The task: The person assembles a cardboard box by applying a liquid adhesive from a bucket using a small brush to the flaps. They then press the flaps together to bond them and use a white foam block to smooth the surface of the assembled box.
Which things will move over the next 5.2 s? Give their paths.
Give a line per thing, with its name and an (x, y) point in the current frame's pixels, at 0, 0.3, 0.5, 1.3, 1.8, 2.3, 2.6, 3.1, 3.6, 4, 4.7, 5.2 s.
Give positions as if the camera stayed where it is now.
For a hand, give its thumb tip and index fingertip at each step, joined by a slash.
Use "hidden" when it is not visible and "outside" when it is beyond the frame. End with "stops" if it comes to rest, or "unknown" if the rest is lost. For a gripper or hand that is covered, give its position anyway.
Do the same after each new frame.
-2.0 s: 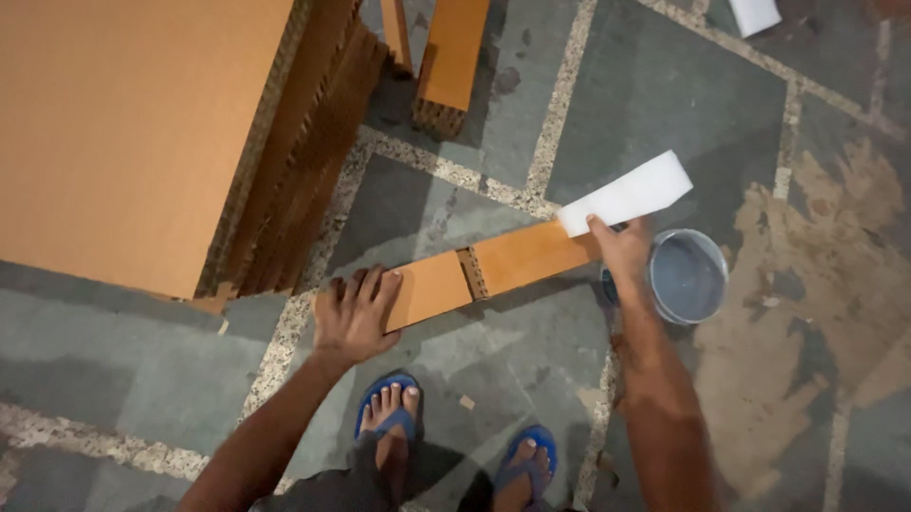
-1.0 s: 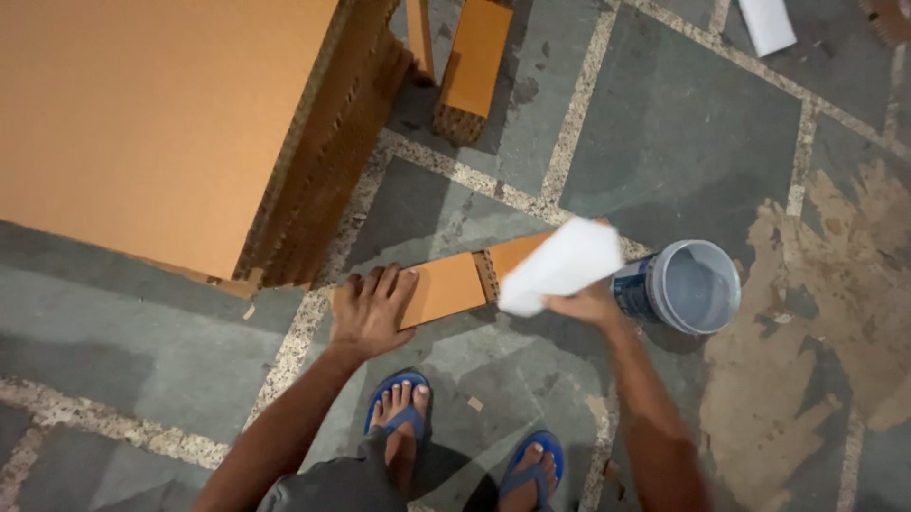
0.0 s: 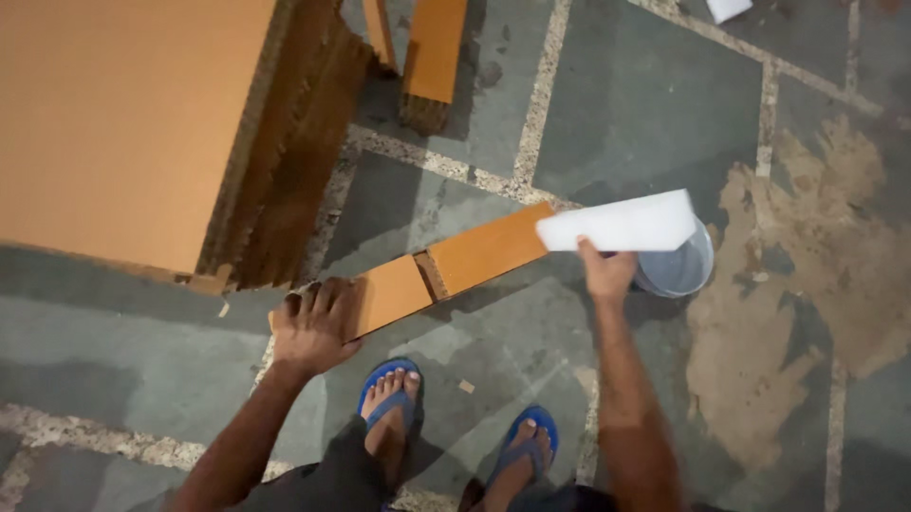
white foam block: (619, 225) (584, 234) (534, 272) (575, 185) (559, 218) (527, 289) (624, 233) (524, 276) (585, 200) (476, 271) (521, 293) (514, 290)
long notched honeycomb cardboard block: (424, 276) (422, 275) (422, 277) (421, 275) (405, 278) (423, 277) stops
left hand: (360, 342)/(353, 279) (356, 343)/(347, 283) (355, 343)/(346, 283) (355, 346)/(344, 281) (340, 347)/(332, 282) (356, 349)/(347, 284) stops
right hand: (577, 241)/(594, 226) (552, 255)/(563, 243) (513, 293)/(528, 264) (542, 212)/(555, 196) (524, 242)/(533, 227) (515, 294)/(523, 274) (582, 247)/(597, 235) (497, 300)/(516, 269) (552, 224)/(569, 210) (468, 299)/(464, 272) (504, 304)/(523, 270) (536, 287)/(537, 268)

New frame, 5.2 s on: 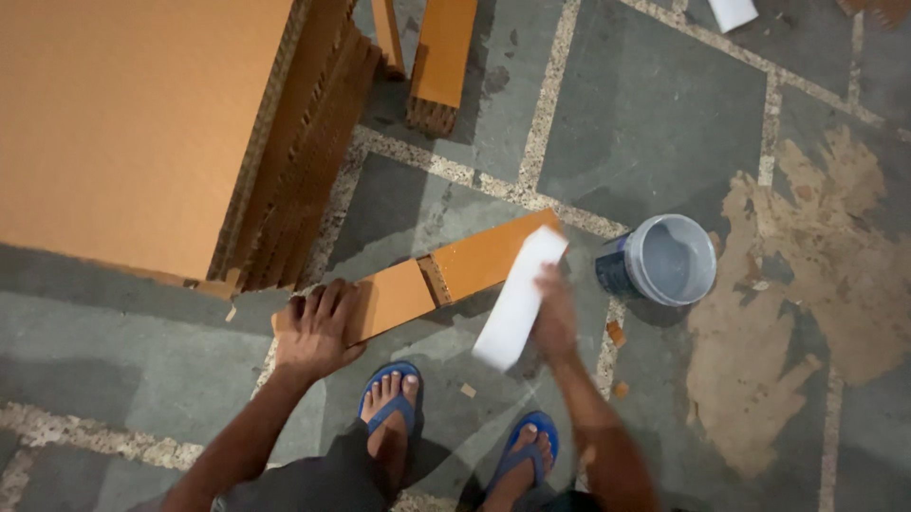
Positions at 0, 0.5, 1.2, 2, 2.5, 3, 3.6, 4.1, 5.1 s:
white foam block: (520, 297) (634, 251) (643, 204) (605, 197) (630, 204) (497, 210) (576, 283) (534, 316) (583, 296)
long notched honeycomb cardboard block: (427, 282) (430, 283) (430, 280) (434, 280) (432, 280) (432, 283) (435, 278) (448, 287) (646, 385)
left hand: (361, 352)/(352, 288) (364, 350)/(353, 287) (365, 346)/(353, 289) (364, 350)/(357, 284) (365, 350)/(357, 284) (365, 353)/(355, 286) (368, 347)/(357, 284) (402, 319)/(401, 269) outside
right hand: (542, 295)/(543, 276) (594, 259)/(614, 249) (605, 221)/(621, 214) (578, 224)/(602, 210) (600, 221)/(623, 211) (483, 245)/(489, 229) (538, 293)/(552, 278) (506, 334)/(518, 315) (552, 315)/(559, 300)

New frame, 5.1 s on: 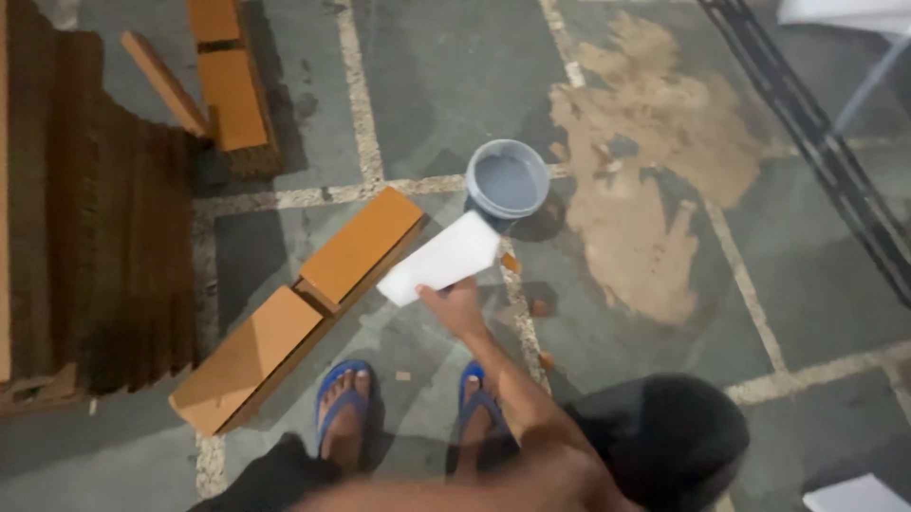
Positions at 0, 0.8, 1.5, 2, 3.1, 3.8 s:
white foam block: (440, 259) (578, 154) (587, 176) (552, 168) (328, 289) (284, 257)
long notched honeycomb cardboard block: (303, 304) (325, 292) (373, 215) (357, 220) (353, 221) (340, 230)
left hand: outside/(576, 510) (262, 419)/(218, 373) (335, 349)/(268, 315) (337, 349)/(276, 324) (332, 345)/(270, 316) (313, 349)/(266, 313)
right hand: (419, 287)/(423, 272) (550, 180)/(573, 158) (577, 176)/(569, 179) (545, 174)/(542, 174) (315, 326)/(311, 303) (278, 294)/(278, 272)

